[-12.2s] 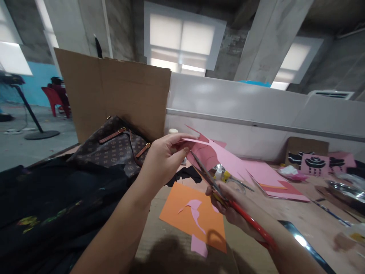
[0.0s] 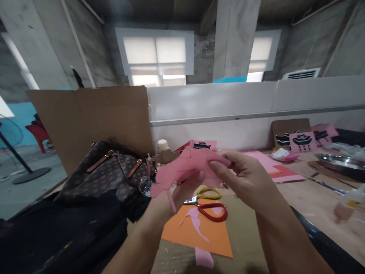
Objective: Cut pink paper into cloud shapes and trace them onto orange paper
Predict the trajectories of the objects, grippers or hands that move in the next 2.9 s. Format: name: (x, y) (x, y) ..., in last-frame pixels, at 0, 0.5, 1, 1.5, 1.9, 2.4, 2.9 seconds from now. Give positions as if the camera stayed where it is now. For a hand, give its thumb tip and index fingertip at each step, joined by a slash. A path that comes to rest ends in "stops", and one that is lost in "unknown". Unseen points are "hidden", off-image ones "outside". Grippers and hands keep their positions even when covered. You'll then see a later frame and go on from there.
pink paper cloud cutout: (188, 167) (185, 160) (186, 158) (185, 158) (188, 159) stops
left hand: (206, 177)/(202, 168) (192, 160)/(194, 159) (191, 160)/(195, 166) (190, 159)/(196, 159) (191, 162)/(192, 170) (190, 162)/(193, 168) (190, 162)/(192, 165)
right hand: (209, 161)/(216, 174) (213, 161)/(210, 156) (210, 161)/(208, 161) (207, 160)/(206, 159) (207, 162)/(208, 164) (208, 162)/(209, 160) (208, 163)/(207, 162)

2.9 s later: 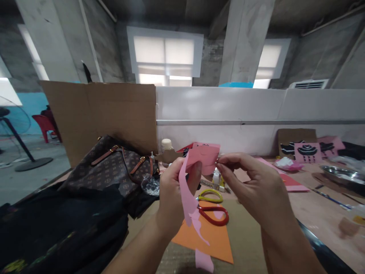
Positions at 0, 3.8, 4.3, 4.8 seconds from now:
red and yellow handled scissors: (206, 205) hidden (218, 214) (218, 212)
pink paper cloud cutout: (198, 160) (193, 145) (202, 166) (204, 169)
left hand: (201, 163)/(202, 165) (179, 150)/(176, 151) (187, 161)/(187, 160) (190, 164)/(190, 160)

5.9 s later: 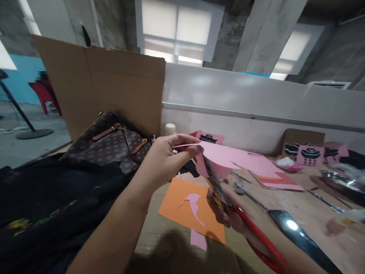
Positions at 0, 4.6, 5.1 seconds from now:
red and yellow handled scissors: (226, 202) (226, 198) (216, 193)
pink paper cloud cutout: (220, 158) (219, 154) (198, 139)
left hand: (204, 152)/(200, 147) (203, 150)/(200, 146) (180, 140)/(179, 130)
right hand: (228, 189)/(214, 192) (220, 205)/(221, 208) unknown

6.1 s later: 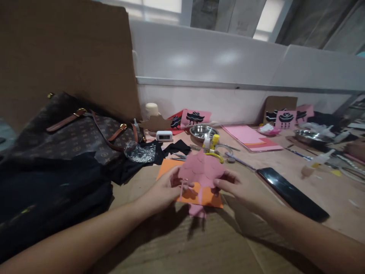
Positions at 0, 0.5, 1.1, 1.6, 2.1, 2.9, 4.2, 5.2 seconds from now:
pink paper cloud cutout: (201, 171) (196, 224) (197, 218) (197, 237) (195, 240) (195, 250) (198, 226) hidden
curved pink paper scrap: (200, 195) (200, 195) (200, 195) (200, 195) (200, 195) (200, 195) (200, 195) (192, 186)
left hand: (197, 185)/(196, 175) (203, 218)/(204, 217) (202, 215)/(201, 217) (203, 212)/(200, 217) (203, 218)/(200, 220) (202, 227)/(193, 232) (203, 216)/(196, 218) (198, 223)/(192, 181)
right hand: (210, 183)/(209, 184) (214, 208)/(217, 211) (210, 205)/(215, 200) (209, 208)/(215, 207) (210, 212)/(215, 210) (216, 209)/(216, 206) (210, 202)/(217, 208) unknown

